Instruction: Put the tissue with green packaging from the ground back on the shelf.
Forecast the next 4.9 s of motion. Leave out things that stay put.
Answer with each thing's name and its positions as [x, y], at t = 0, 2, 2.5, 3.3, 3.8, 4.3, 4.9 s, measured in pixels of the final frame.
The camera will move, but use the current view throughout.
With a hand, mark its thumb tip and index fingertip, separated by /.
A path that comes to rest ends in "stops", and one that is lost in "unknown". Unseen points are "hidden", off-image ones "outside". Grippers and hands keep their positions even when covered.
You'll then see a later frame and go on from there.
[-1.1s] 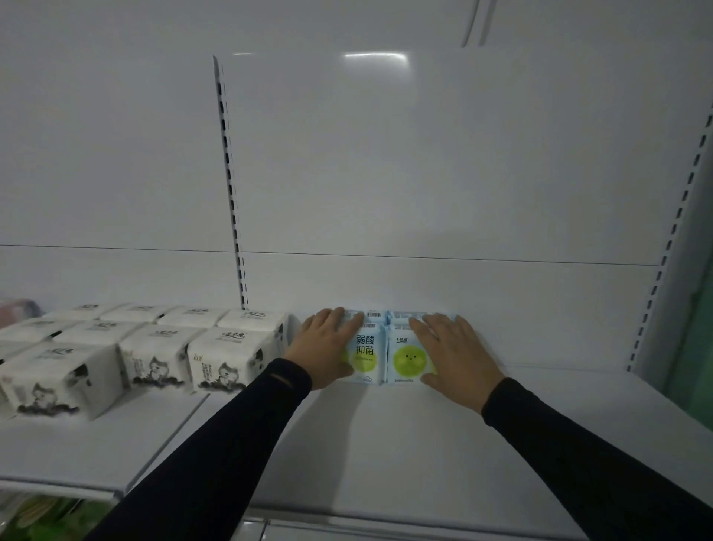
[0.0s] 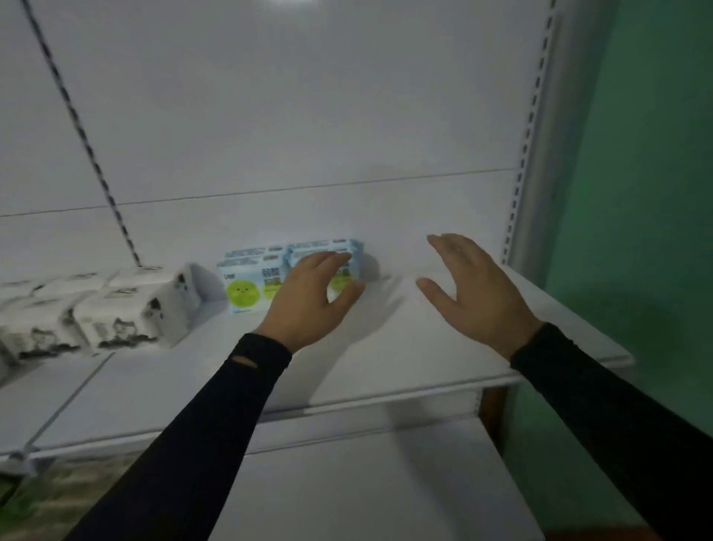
blue tissue pack with green circles: hidden outside outside outside [396, 310] [408, 285] [405, 287]
blue tissue pack with green circles: hidden outside hidden outside [497, 319] [471, 270] [470, 271]
left hand: [361, 282]/[349, 256] outside outside outside [400, 311]/[398, 274] [406, 277]/[412, 245] [391, 291]/[406, 264]
right hand: [418, 277]/[430, 238] outside unknown

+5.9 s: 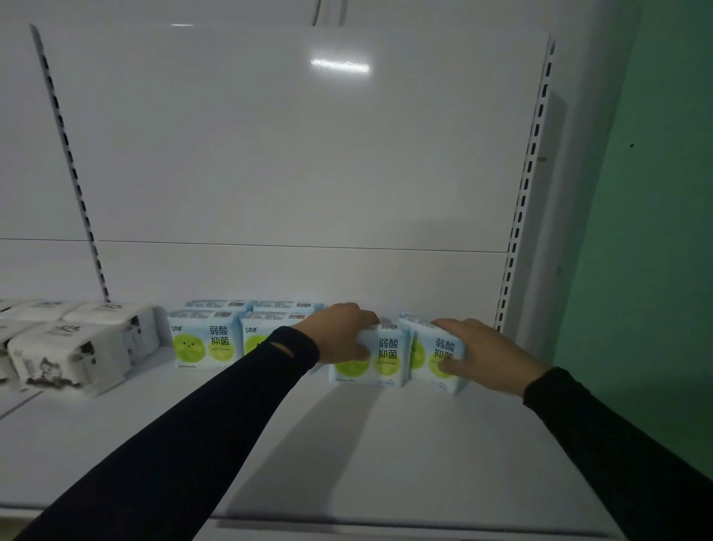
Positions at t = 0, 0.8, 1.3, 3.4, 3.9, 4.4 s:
blue tissue pack with green circles: [370, 355] [353, 332] [352, 332] hidden hidden hidden
blue tissue pack with green circles: [435, 354] [413, 331] [418, 333] hidden hidden hidden
left hand: [368, 350]/[379, 326] [331, 309]/[343, 303] [341, 304]/[342, 290] unknown
right hand: [438, 362]/[428, 325] [429, 340]/[432, 304] [435, 335]/[449, 297] unknown

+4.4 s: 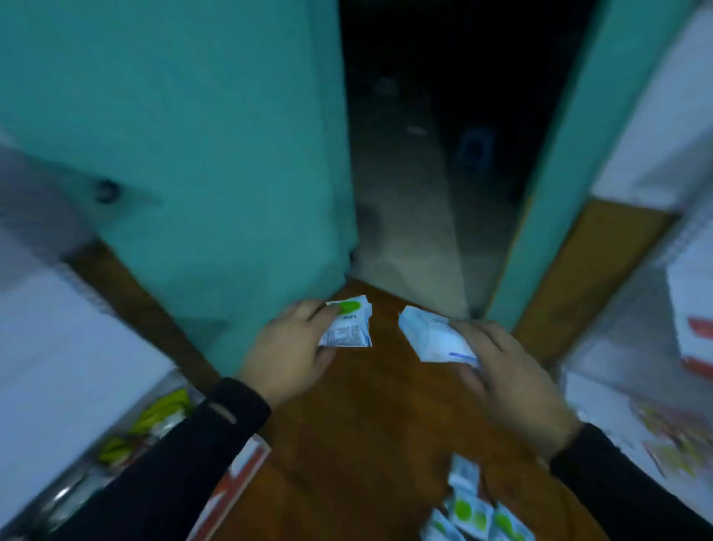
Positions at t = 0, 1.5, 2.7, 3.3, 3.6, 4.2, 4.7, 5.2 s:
blue tissue pack with green circles: [345, 322] outside outside outside outside outside outside outside
blue tissue pack with green circles: [437, 337] outside outside outside outside outside outside outside
left hand: [333, 350]/[337, 316] outside outside outside outside outside outside outside
right hand: [453, 355]/[446, 315] outside outside outside outside outside outside outside

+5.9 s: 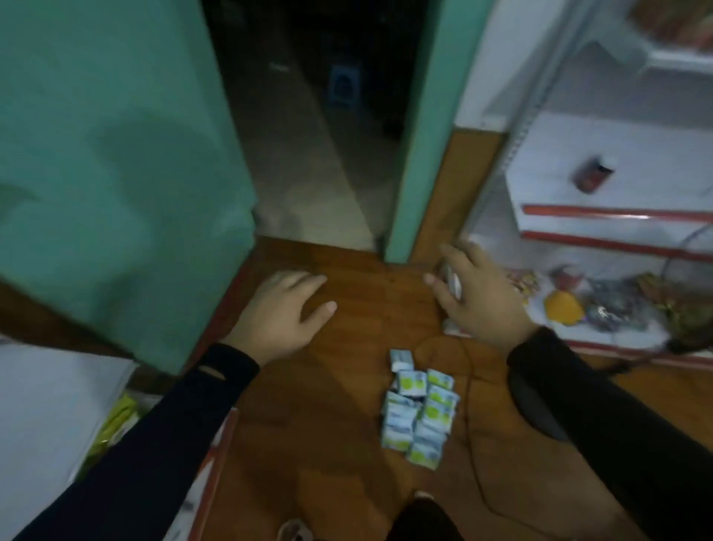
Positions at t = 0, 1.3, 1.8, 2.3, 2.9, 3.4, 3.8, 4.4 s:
blue tissue pack with green circles: hidden [421, 384] [380, 370] [168, 301] hidden outside hidden hidden
blue tissue pack with green circles: hidden [432, 418] [415, 390] [332, 252] hidden hidden hidden hidden
left hand: [334, 299]/[321, 278] [419, 388]/[417, 373] unknown
right hand: [429, 273]/[438, 249] [433, 418]/[438, 405] unknown

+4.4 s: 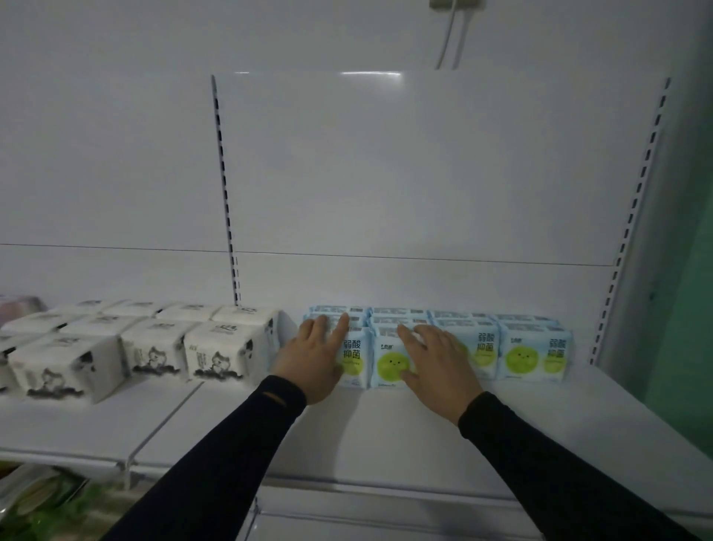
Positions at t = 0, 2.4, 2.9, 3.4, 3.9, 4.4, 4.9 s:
blue tissue pack with green circles: hidden hidden hidden hidden outside [503, 452] [497, 414]
blue tissue pack with green circles: hidden hidden hidden hidden hidden outside [621, 426]

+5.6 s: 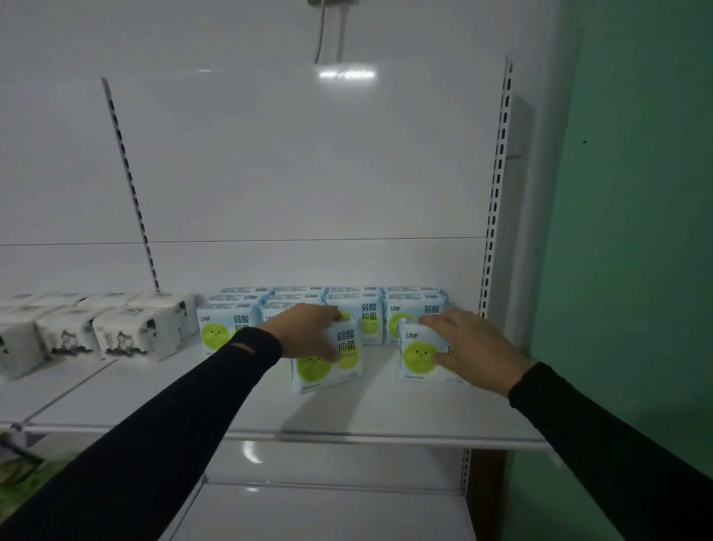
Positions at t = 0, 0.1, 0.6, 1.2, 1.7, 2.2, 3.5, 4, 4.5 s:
blue tissue pack with green circles: [328, 356] [327, 356] [372, 335] [358, 326] [357, 327] [349, 344] hidden hidden hidden
blue tissue pack with green circles: [432, 352] [431, 351] [437, 337] [416, 325] [417, 326] [412, 348] hidden hidden hidden
left hand: [338, 355]/[343, 315] [320, 360]/[329, 326] [360, 333]/[380, 299] [351, 319]/[349, 295] [351, 321]/[344, 290] [462, 427]/[460, 383] unknown
right hand: [427, 350]/[418, 310] [426, 349]/[417, 308] [437, 340]/[427, 301] [415, 334]/[421, 291] [417, 331]/[426, 291] [568, 457]/[602, 412] unknown

